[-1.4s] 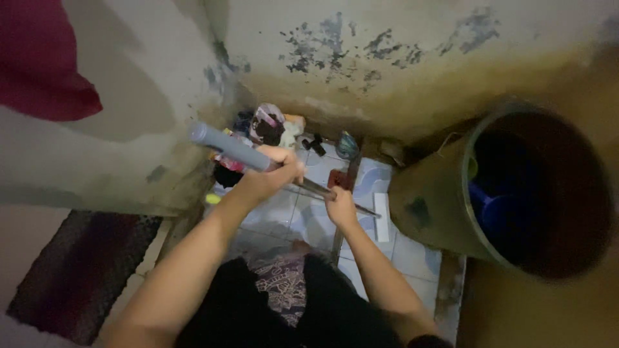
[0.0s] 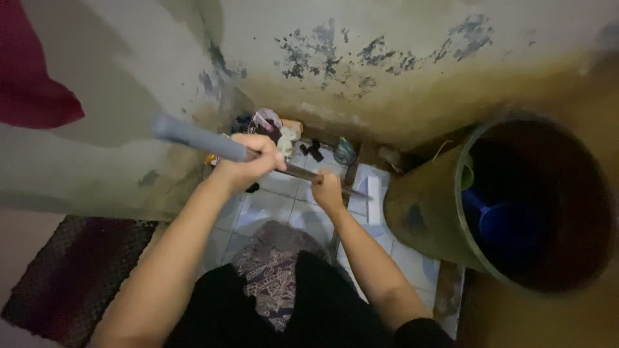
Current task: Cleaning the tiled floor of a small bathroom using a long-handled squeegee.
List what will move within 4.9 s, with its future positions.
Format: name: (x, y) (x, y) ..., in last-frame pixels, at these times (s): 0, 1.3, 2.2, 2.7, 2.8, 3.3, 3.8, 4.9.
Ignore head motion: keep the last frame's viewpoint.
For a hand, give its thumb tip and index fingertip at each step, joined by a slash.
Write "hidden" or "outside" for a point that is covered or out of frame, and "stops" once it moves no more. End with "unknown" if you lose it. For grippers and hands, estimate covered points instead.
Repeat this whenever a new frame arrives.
long-handled squeegee with grey grip and white head: (302, 173) (308, 218) (299, 230) (310, 199) (310, 179) (322, 159) (317, 155) (332, 163)
left hand: (279, 156)/(269, 168) (288, 234)/(274, 234) (275, 246)/(259, 246) (294, 187)/(286, 195) (295, 166)/(287, 174) (313, 133)/(296, 146) (304, 129)/(292, 140) (330, 148)/(316, 153)
right hand: (315, 175)/(319, 180) (323, 213)/(326, 217) (321, 225)/(318, 220) (324, 207)/(327, 209) (325, 183)/(327, 186) (332, 169)/(333, 168) (324, 166)/(327, 167) (338, 168)/(339, 168)

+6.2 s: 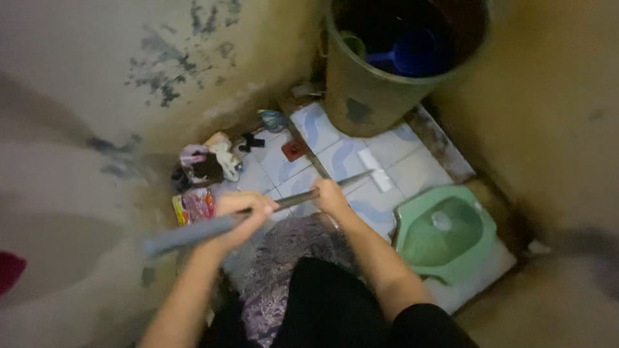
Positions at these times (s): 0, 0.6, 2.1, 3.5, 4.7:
long-handled squeegee with grey grip and white head: (295, 199) (317, 201) (377, 190) (373, 181) (368, 157)
left hand: (270, 207)/(261, 215) (278, 208)/(277, 217) (346, 198)/(346, 201) (344, 185)/(344, 194) (339, 152)/(338, 162)
right hand: (315, 191)/(313, 190) (330, 199)/(331, 197) (395, 182)/(392, 181) (386, 181)/(386, 178) (373, 165)/(373, 162)

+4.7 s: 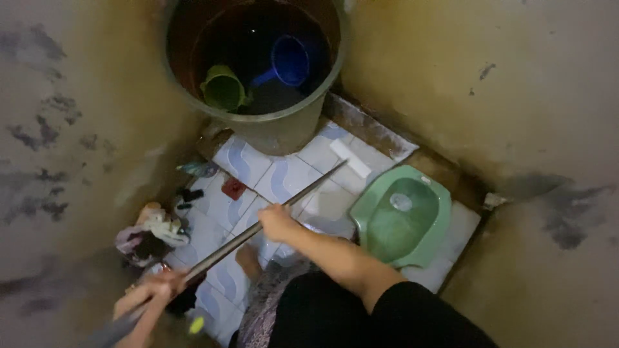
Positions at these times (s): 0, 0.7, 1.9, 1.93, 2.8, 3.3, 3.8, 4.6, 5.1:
long-handled squeegee with grey grip and white head: (240, 239) (151, 198) (186, 171) (187, 171) (219, 148) (260, 115) (272, 109) (280, 106) (308, 83)
left hand: (171, 287)/(179, 292) (52, 210)/(55, 221) (98, 167)/(97, 176) (105, 171)/(105, 180) (161, 153)/(154, 162) (241, 94)/(223, 101) (253, 103)/(232, 106) (263, 61)/(255, 69) (325, 24)/(307, 24)
right hand: (266, 225)/(265, 221) (198, 193)/(193, 188) (219, 164)/(225, 167) (222, 164)/(228, 166) (249, 133)/(256, 143) (282, 105)/(285, 119) (285, 98)/(292, 108) (288, 127)/(295, 121) (305, 116)/(317, 105)

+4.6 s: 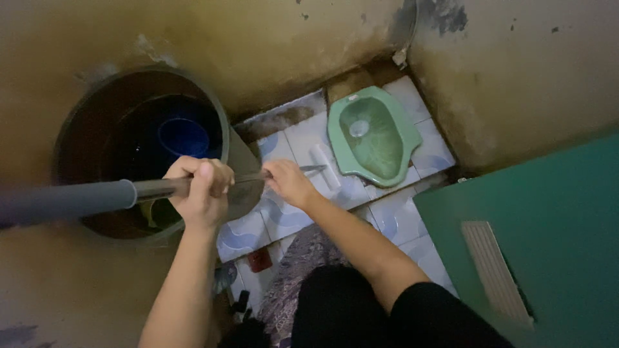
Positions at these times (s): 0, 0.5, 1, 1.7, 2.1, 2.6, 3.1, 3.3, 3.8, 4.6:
long-handled squeegee with grey grip and white head: (247, 177) (248, 137) (264, 129) (265, 141) (270, 123) (271, 139) (268, 153) (272, 145) (263, 155) (231, 167)
left hand: (204, 168)/(204, 179) (219, 93)/(207, 107) (249, 80)/(236, 94) (246, 107)/(233, 126) (262, 97)/(245, 113) (270, 124)/(251, 137) (256, 128)/(239, 144) (271, 139)/(249, 150) (247, 135)/(231, 152) (200, 149)/(187, 167)
right hand: (266, 181)/(267, 171) (268, 156)/(269, 140) (276, 148)/(279, 133) (280, 156)/(280, 145) (280, 134)/(280, 121) (277, 142)/(279, 138) (278, 164)/(277, 154) (280, 146)/(281, 143) (272, 160)/(272, 155) (253, 171)/(252, 163)

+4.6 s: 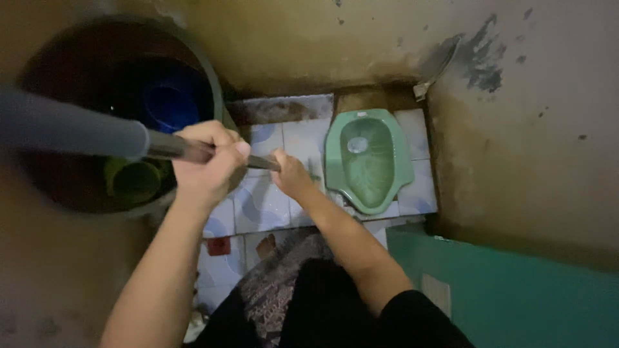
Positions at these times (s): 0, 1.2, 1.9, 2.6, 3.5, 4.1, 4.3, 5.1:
long-handled squeegee with grey grip and white head: (259, 162) (237, 184) (211, 177) (240, 199) (289, 230) (295, 242) (274, 250) (309, 251)
left hand: (246, 146)/(225, 164) (202, 184)/(170, 201) (156, 161)/(132, 183) (202, 196)/(179, 214) (255, 243)/(245, 254) (275, 278)/(255, 279) (253, 320)/(230, 311) (309, 317)/(276, 305)
right hand: (273, 165)/(273, 156) (262, 177)/(263, 164) (245, 176)/(244, 162) (265, 200)/(262, 179) (310, 218)/(309, 214) (301, 221)/(308, 223) (278, 220)/(285, 222) (316, 230)/(317, 222)

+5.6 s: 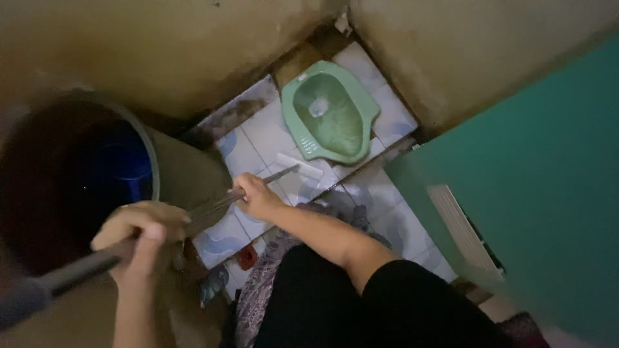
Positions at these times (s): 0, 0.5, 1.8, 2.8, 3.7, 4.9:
long-handled squeegee with grey grip and white head: (217, 206) (183, 181) (193, 183) (205, 204) (232, 176) (180, 204)
left hand: (182, 241)/(183, 242) (94, 184)/(99, 206) (132, 216)/(138, 224) (140, 272)/(137, 281) (205, 219)/(195, 232) (163, 237)/(155, 245)
right hand: (243, 196)/(240, 189) (226, 175)/(220, 168) (230, 161)/(221, 156) (233, 176)/(236, 172) (248, 151)/(249, 148) (196, 187)/(193, 184)

